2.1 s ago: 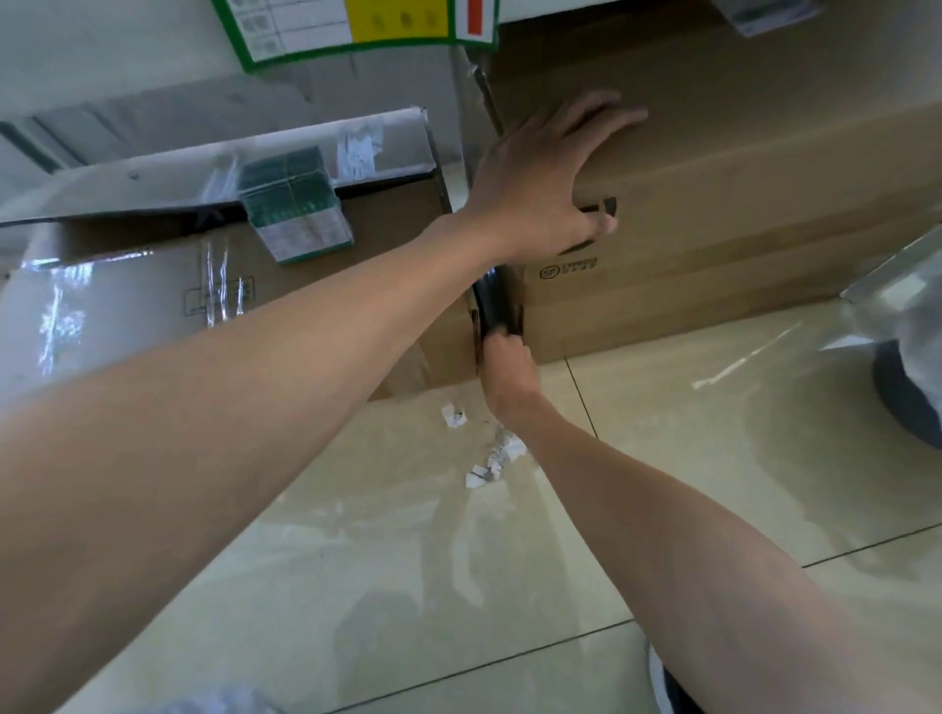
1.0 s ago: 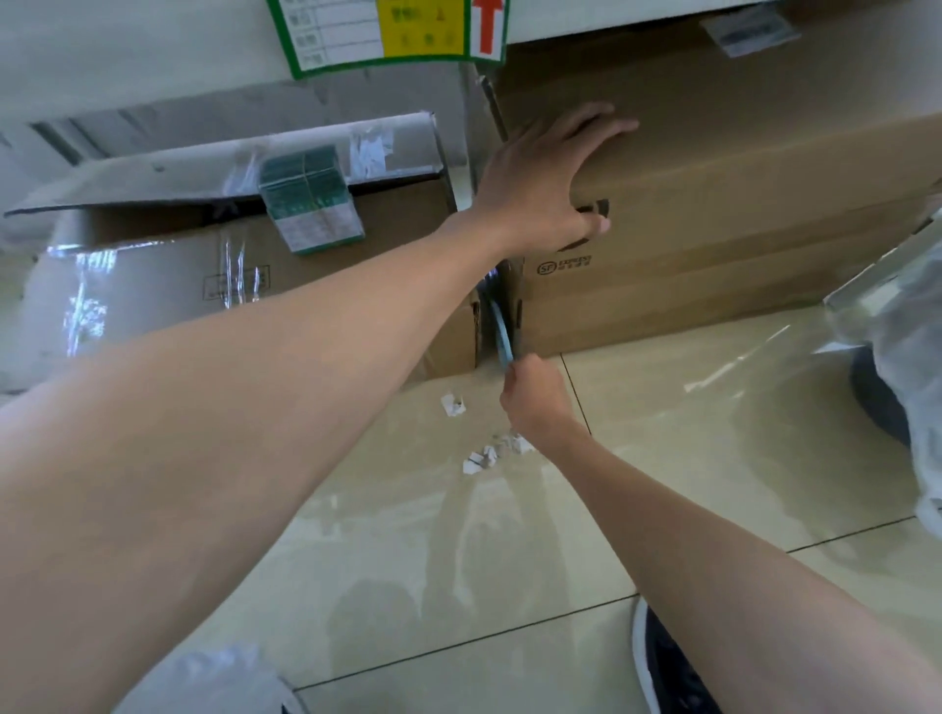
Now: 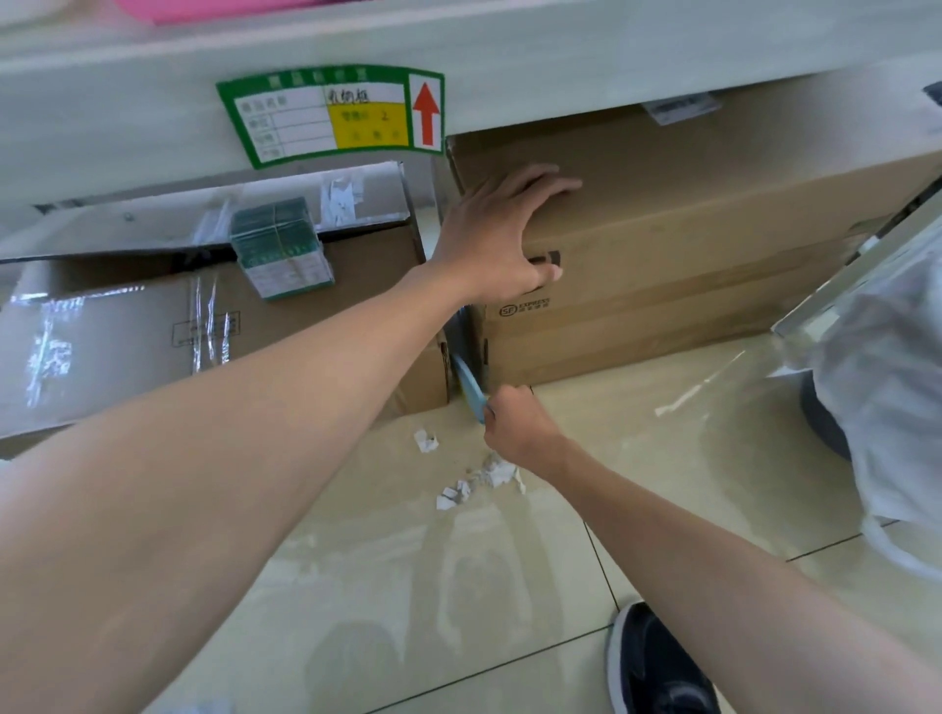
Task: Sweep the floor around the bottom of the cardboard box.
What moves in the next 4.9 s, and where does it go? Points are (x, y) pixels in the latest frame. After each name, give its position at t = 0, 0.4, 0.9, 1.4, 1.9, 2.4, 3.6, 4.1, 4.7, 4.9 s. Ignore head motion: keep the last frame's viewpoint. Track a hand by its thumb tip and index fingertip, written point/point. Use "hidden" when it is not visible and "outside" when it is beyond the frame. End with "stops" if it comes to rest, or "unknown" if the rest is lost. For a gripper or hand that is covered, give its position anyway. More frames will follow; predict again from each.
small blue hand broom with yellow bristles: (469, 387) (470, 454) (422, 465) (559, 427) (475, 466) (484, 469) (573, 436) (598, 438) (609, 407) (590, 413)
left hand: (560, 268)/(574, 181) (560, 270)/(574, 183) (563, 266)/(575, 180) (567, 266)/(577, 178) (673, 279)/(714, 169) (692, 252)/(773, 157) stops
right hand: (492, 413)/(496, 422) (511, 439)/(523, 467) (454, 466)/(460, 481) (593, 418)/(601, 436) (509, 448)/(521, 469) (514, 461)/(521, 474) (612, 418)/(609, 432) (627, 419)/(643, 428) (639, 388)/(652, 406) (617, 393)/(631, 409)

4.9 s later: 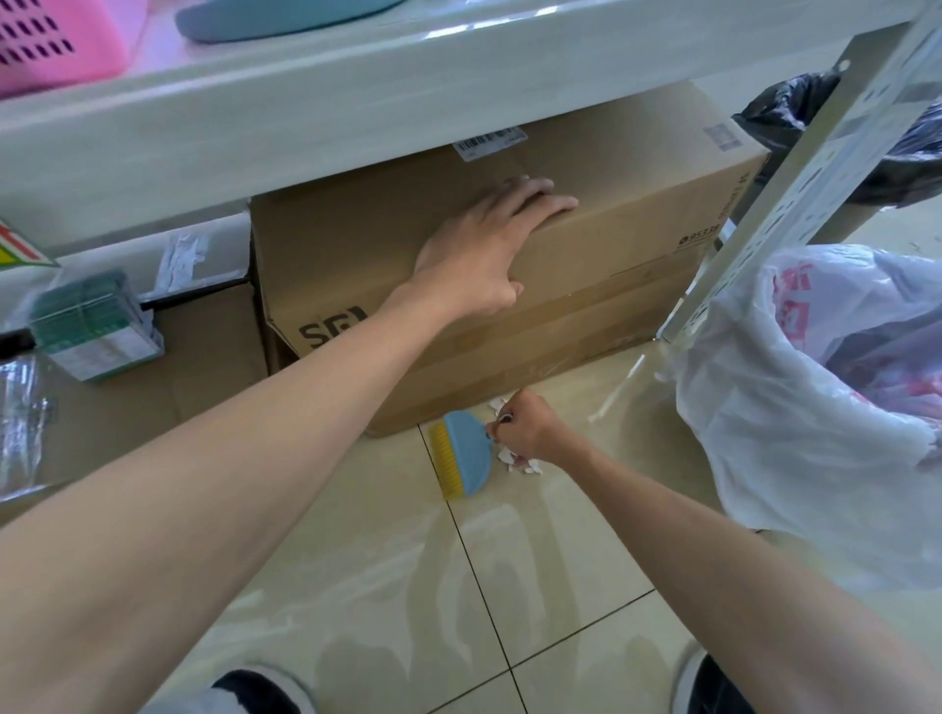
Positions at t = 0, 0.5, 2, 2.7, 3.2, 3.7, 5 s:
small blue hand broom with yellow bristles: (464, 452) (578, 409) (621, 374) (686, 354) (708, 355) (708, 332) (688, 319)
left hand: (518, 287)/(567, 193) (521, 285)/(569, 194) (699, 249)/(761, 151) (698, 231)/(776, 138) (697, 228)/(775, 137) (691, 234)/(766, 144) (687, 232)/(768, 145)
right hand: (491, 428)/(504, 443) (615, 401)/(623, 416) (644, 363)/(642, 370) (701, 349)/(715, 360) (726, 354)/(730, 362) (717, 354)/(720, 353) (692, 353)/(697, 349)

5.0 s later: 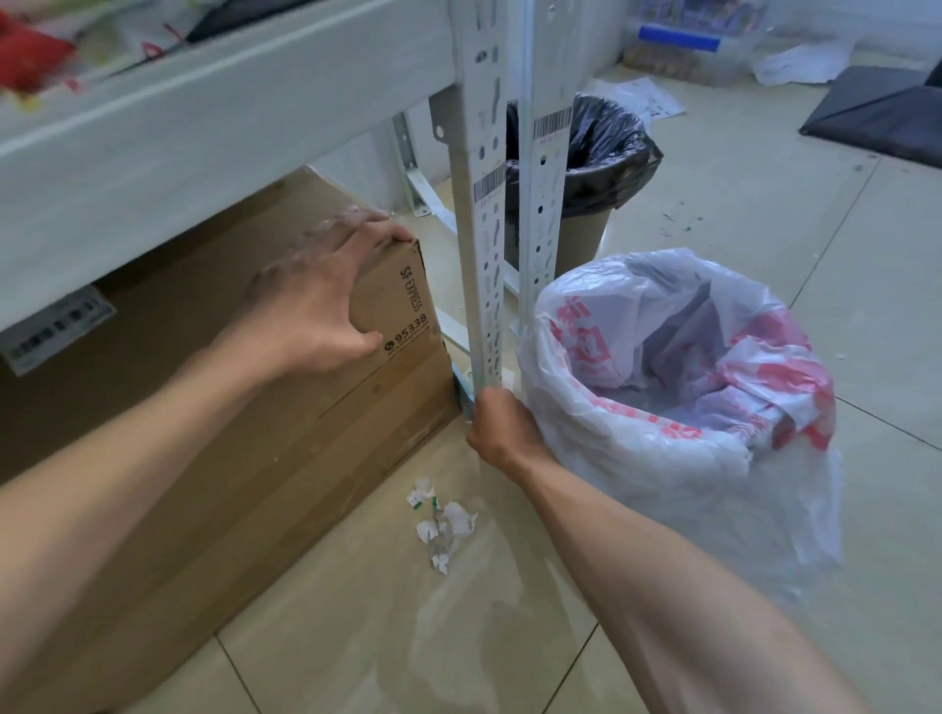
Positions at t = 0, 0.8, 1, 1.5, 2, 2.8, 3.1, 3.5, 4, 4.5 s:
small blue hand broom with yellow bristles: (465, 392) (454, 376) (460, 370) (483, 380) (451, 367) (473, 393) (477, 453) (414, 503) (450, 471) (383, 471)
left hand: (384, 336)/(410, 230) (381, 336)/(407, 235) (384, 335)/(411, 232) (387, 340)/(408, 231) (383, 338)/(406, 230) (372, 328)/(398, 229) (370, 325)/(398, 230) (366, 323)/(395, 228) stops
right hand: (486, 423)/(483, 424) (464, 396)/(455, 397) (482, 420)/(475, 414) (502, 430)/(501, 421) (467, 400)/(466, 394) (506, 438)/(502, 438) (480, 487)/(470, 487) (437, 544)/(436, 537) (445, 514)/(440, 509) (413, 498)/(411, 490)

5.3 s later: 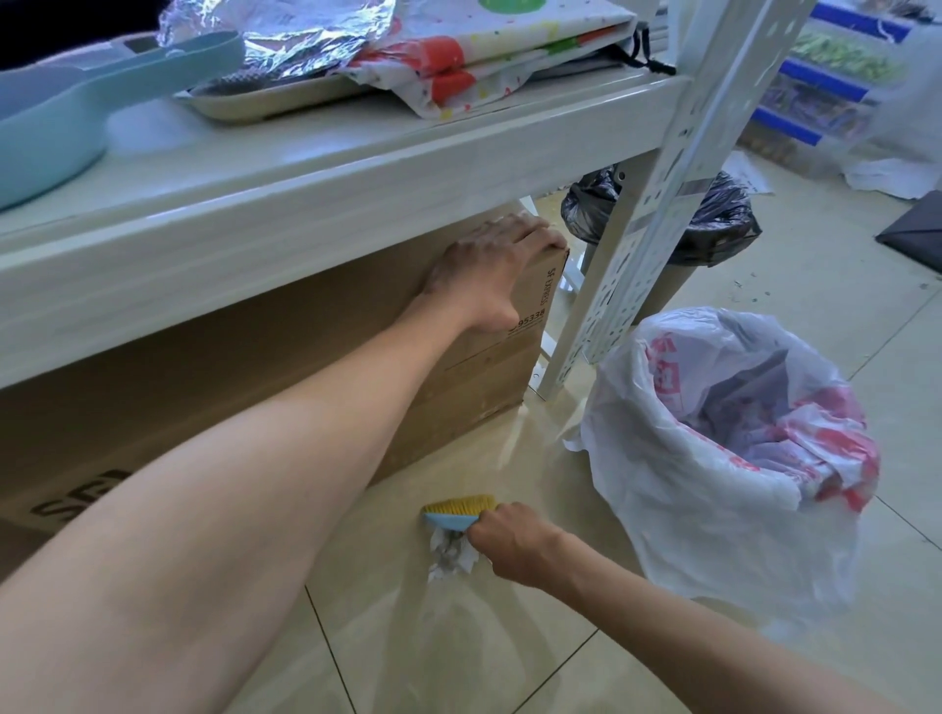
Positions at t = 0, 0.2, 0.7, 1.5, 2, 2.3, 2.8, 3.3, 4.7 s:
small blue hand broom with yellow bristles: (458, 515) (458, 500) (481, 507) (547, 353) (552, 399) (550, 371) (543, 363) (552, 371) (541, 380)
right hand: (497, 533)/(488, 534) (508, 502)/(499, 502) (486, 555)/(480, 535) (561, 386)/(550, 384) (557, 440)/(558, 436) (565, 417)/(560, 415) (557, 398)/(547, 394) (566, 400)/(571, 396) (545, 388)/(548, 393)

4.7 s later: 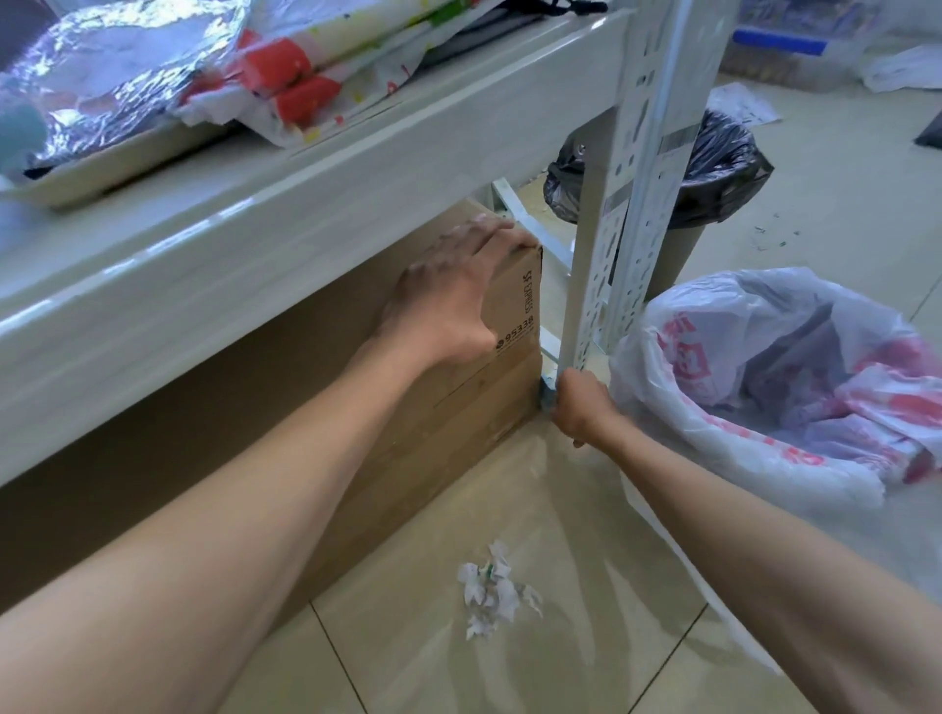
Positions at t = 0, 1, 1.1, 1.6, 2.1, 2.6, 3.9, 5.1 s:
small blue hand broom with yellow bristles: (548, 390) (543, 406) (549, 409) (553, 451) (559, 407) (525, 451) (538, 414) (508, 585)
left hand: (486, 326)/(530, 236) (482, 329)/(523, 241) (481, 329)/(522, 241) (481, 323)/(526, 239) (481, 324)/(523, 239) (481, 323)/(523, 238) (482, 325)/(522, 238) (346, 404)/(350, 318)
right hand: (554, 398)/(557, 404) (571, 444)/(565, 436) (576, 450)/(573, 442) (575, 485)/(567, 485) (584, 441)/(568, 436) (557, 473)/(545, 464) (566, 441)/(556, 435) (528, 642)/(519, 629)

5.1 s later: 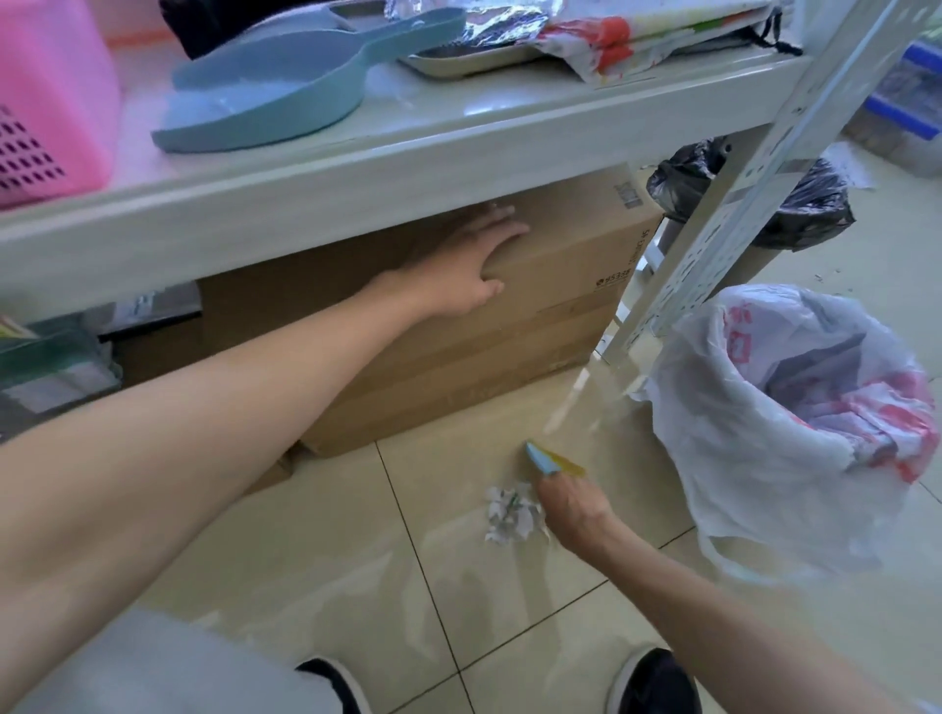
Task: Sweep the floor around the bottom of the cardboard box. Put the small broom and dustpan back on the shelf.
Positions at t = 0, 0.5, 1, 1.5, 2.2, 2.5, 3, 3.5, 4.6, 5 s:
small blue hand broom with yellow bristles: (549, 461) (554, 464) (594, 351) (613, 287) outside outside outside stops
bin lined with a white and red plastic bag: (787, 420) (787, 420) (787, 420) (787, 420) (787, 420) (787, 420) (787, 420) (787, 420) (727, 454) (685, 467)
left hand: (500, 279)/(522, 219) (473, 300)/(511, 243) (501, 302)/(518, 200) (437, 283)/(474, 136) (470, 266)/(514, 171) (534, 226)/(572, 154) (562, 229)/(596, 143) (735, 374)/(711, 329) (665, 379)/(640, 370) (625, 389)/(599, 375)
right hand: (557, 498)/(548, 493) (588, 474)/(584, 475) (664, 360)/(646, 343) (734, 238)/(717, 267) outside outside outside (885, 283)/(883, 285) (822, 412)/(825, 415) (785, 433)/(792, 428)

